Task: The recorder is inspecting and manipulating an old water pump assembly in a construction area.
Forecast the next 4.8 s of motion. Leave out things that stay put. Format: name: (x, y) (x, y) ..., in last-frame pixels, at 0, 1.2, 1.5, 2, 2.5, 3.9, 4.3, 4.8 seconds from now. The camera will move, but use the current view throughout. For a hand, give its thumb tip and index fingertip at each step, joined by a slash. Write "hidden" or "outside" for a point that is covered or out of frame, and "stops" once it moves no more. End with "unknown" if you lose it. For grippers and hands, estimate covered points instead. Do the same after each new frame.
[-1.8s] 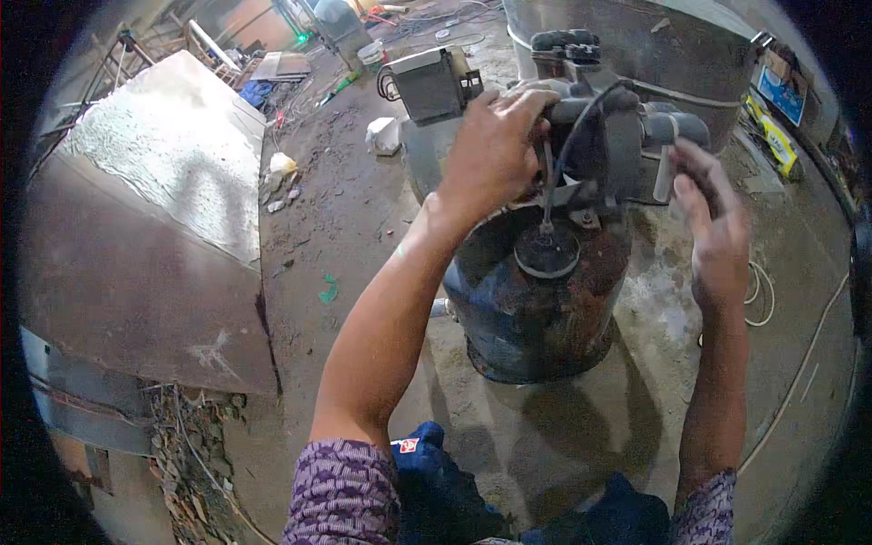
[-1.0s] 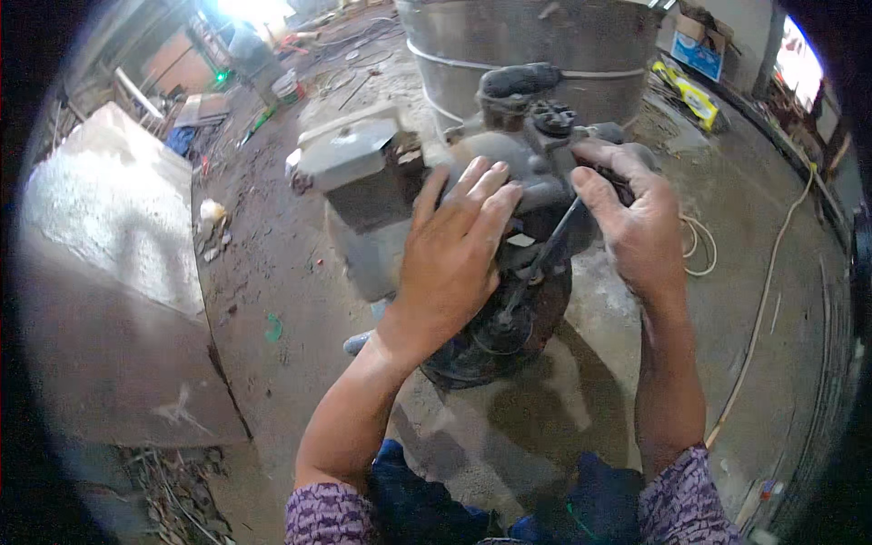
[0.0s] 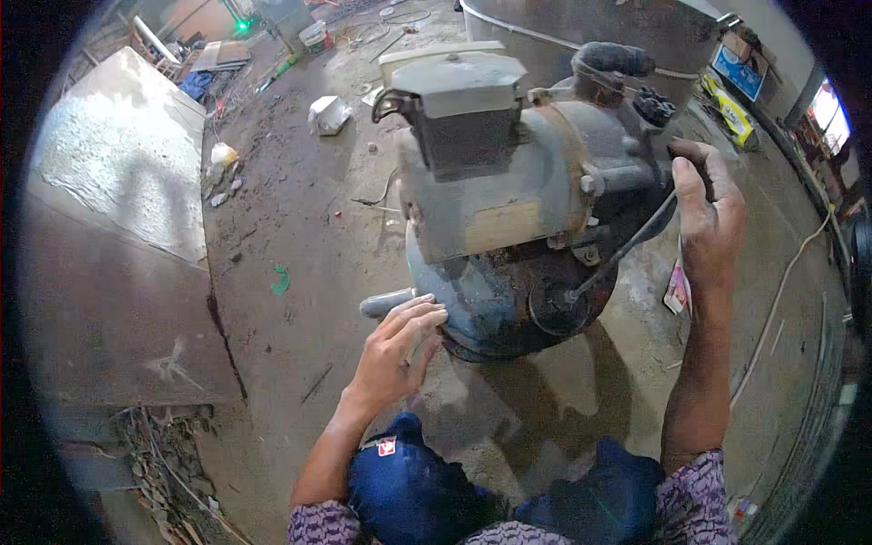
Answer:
old water pump with blue tank: (525, 218) (503, 241) (503, 245) (491, 269) (507, 296) (547, 310) (552, 315) (564, 335)
left hand: (443, 337)/(450, 315) (404, 305)/(388, 286) (413, 317)/(396, 304) (411, 328)/(395, 319) (411, 352)/(393, 335) (409, 394)/(407, 384) (422, 404)/(418, 386) (418, 414)/(419, 390)
right hand: (687, 159)/(680, 151) (650, 93)/(650, 43) (637, 129)/(644, 55) (674, 169)/(699, 80) (734, 248)/(773, 141) (775, 291)/(790, 203) (785, 301)/(788, 248) (799, 323)/(768, 305)

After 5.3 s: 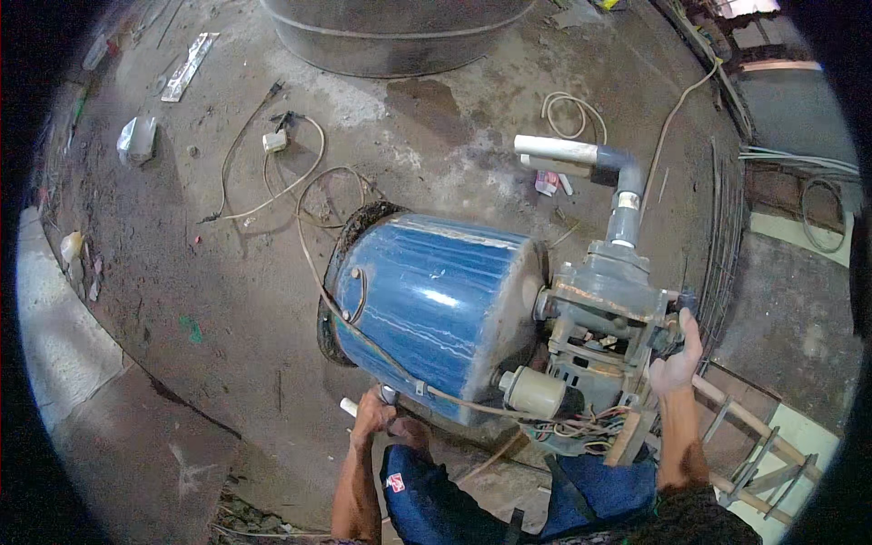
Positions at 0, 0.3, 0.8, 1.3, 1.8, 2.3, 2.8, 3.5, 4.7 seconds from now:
old water pump with blue tank: (497, 327) (489, 331) (493, 322) (497, 327) (485, 339) (482, 341) (479, 343) (504, 324) (508, 324)
left hand: (396, 406)/(396, 394) (390, 403)/(390, 392) (384, 395)/(375, 376) (385, 392)/(371, 370) (369, 408)/(362, 399) (384, 417)/(374, 409) (396, 420)/(384, 411) (432, 403)/(422, 406) (446, 409)/(427, 396)
right hand: (690, 311)/(675, 296) (680, 315)/(669, 304) (696, 314)/(676, 304) (673, 320)/(649, 320) (636, 333)/(628, 330) (615, 319)/(607, 316) (610, 318)/(599, 316) (620, 305)/(606, 311) (605, 301)/(590, 305)

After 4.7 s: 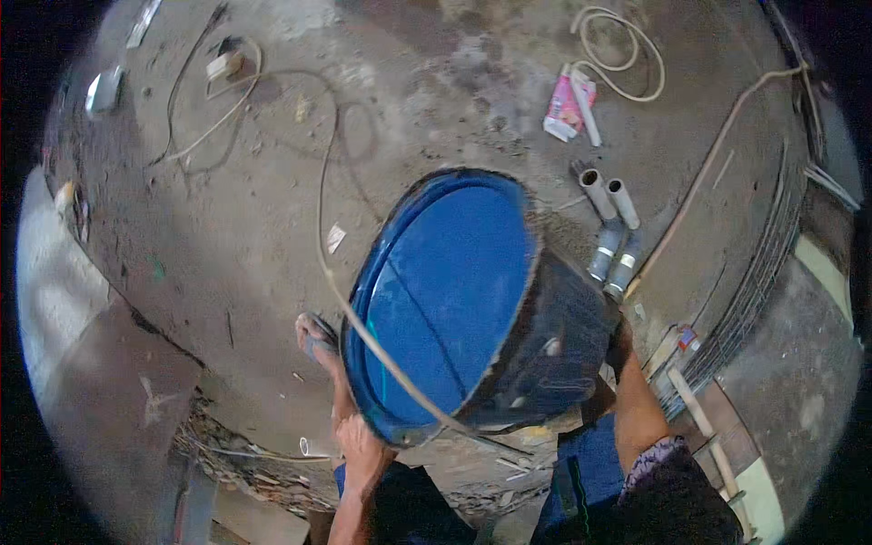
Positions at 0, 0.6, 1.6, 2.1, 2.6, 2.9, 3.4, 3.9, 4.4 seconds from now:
old water pump with blue tank: (497, 320) (488, 323) (487, 309) (597, 292) (667, 280) (685, 275) (715, 278) (727, 269) (745, 249)
left hand: (395, 419)/(376, 401) (396, 436)/(374, 413) (320, 469)/(330, 453) outside unknown
right hand: (620, 309)/(603, 307) (619, 307)/(606, 303) (593, 315)/(583, 317) (599, 312)/(592, 314) (621, 302)/(620, 303) (641, 287)/(631, 293) (659, 275)/(641, 295) (678, 272)/(649, 290) (691, 256)/(664, 271)

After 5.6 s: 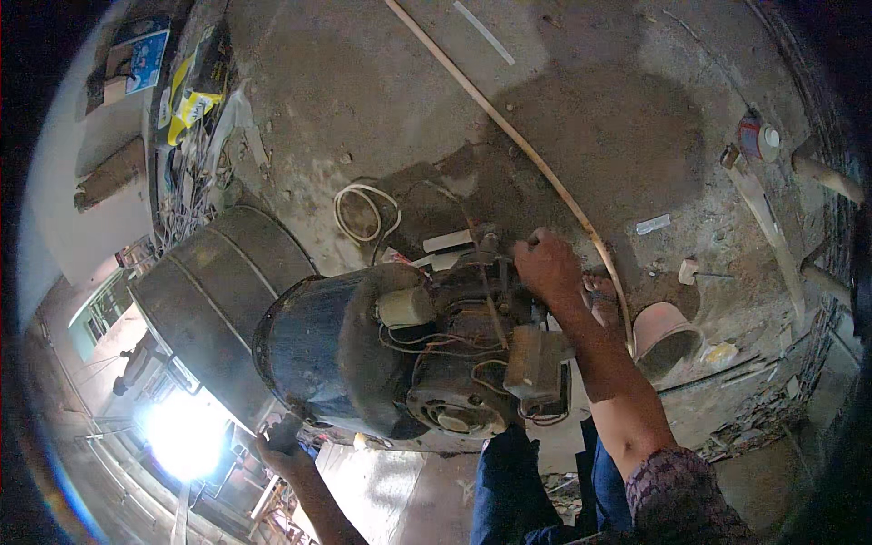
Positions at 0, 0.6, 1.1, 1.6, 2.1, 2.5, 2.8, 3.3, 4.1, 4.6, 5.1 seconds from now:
old water pump with blue tank: (402, 352) (401, 351) (401, 352) (402, 352) (403, 353) (404, 353) (404, 357) (405, 362) (396, 360) (383, 357) (379, 357)
left hand: (266, 432)/(268, 426) (258, 431)/(263, 423) (261, 434)/(259, 426) (260, 436)/(254, 427) (268, 435)/(253, 426) (269, 439)/(262, 430) (286, 452)/(289, 441) (319, 464)/(321, 460) (290, 445)/(298, 438) (286, 431)/(295, 425) (288, 427)/(298, 421)
right hand: (526, 247)/(542, 243) (527, 243)/(541, 239) (528, 246)/(540, 242) (530, 246)/(540, 241) (529, 247)/(540, 245) (534, 249)/(548, 244) (559, 257)/(569, 243) (585, 256)/(589, 252) (592, 284)/(599, 283) (570, 280)/(576, 276) (556, 291)/(563, 288)

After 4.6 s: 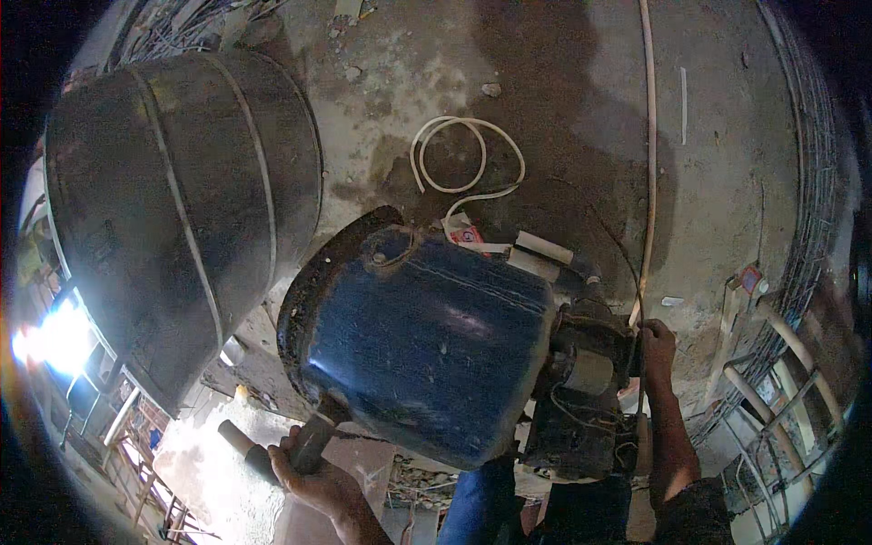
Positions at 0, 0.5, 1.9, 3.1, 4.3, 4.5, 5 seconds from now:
old water pump with blue tank: (470, 361) (464, 359) (579, 385) (464, 358) (461, 353) (463, 354) (470, 354)
left hand: (274, 451)/(286, 438) (268, 438)/(282, 427) outside (254, 402)/(229, 371) (244, 381)/(227, 360) (242, 381)/(230, 360) (246, 389)/(225, 361)
right hand: (647, 329)/(645, 326) (642, 336)/(640, 333) (636, 291)/(636, 294) (616, 323)/(620, 318) (626, 311)/(626, 306) stops

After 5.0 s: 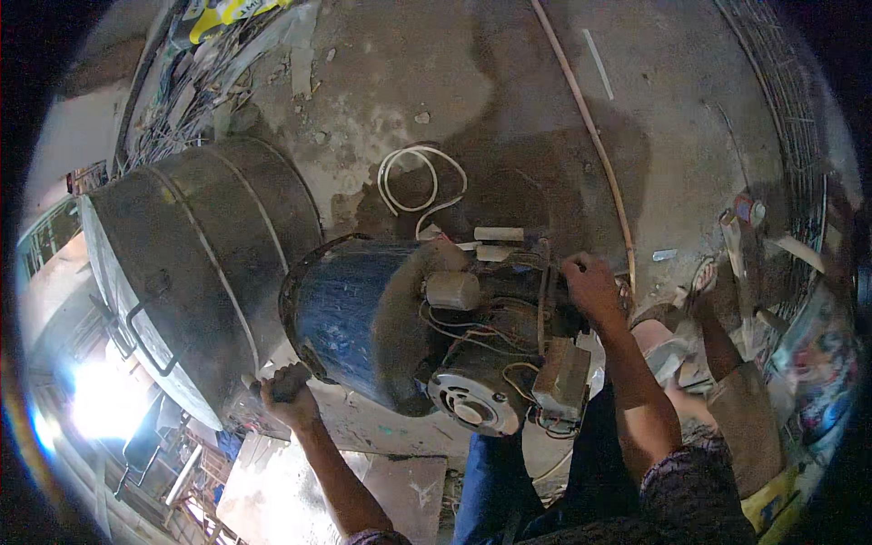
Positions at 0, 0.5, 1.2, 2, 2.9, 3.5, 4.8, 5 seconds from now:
old water pump with blue tank: (425, 327) (432, 332) (437, 346) (442, 356) (425, 352) (426, 347) (472, 345) (474, 346)
left hand: (270, 380)/(256, 365) (273, 391)/(267, 375) (306, 423)/(314, 416) (335, 435)/(338, 431) (315, 421)/(318, 418) (307, 415)/(310, 410) (362, 427)/(366, 424) (372, 426)/(376, 424)
right hand: (572, 264)/(578, 263) (575, 267)/(579, 265) (603, 286)/(594, 286) (606, 250)/(597, 258) (604, 249)/(593, 251) (599, 236)/(592, 240) (618, 223)/(609, 222) (613, 210)/(603, 213)

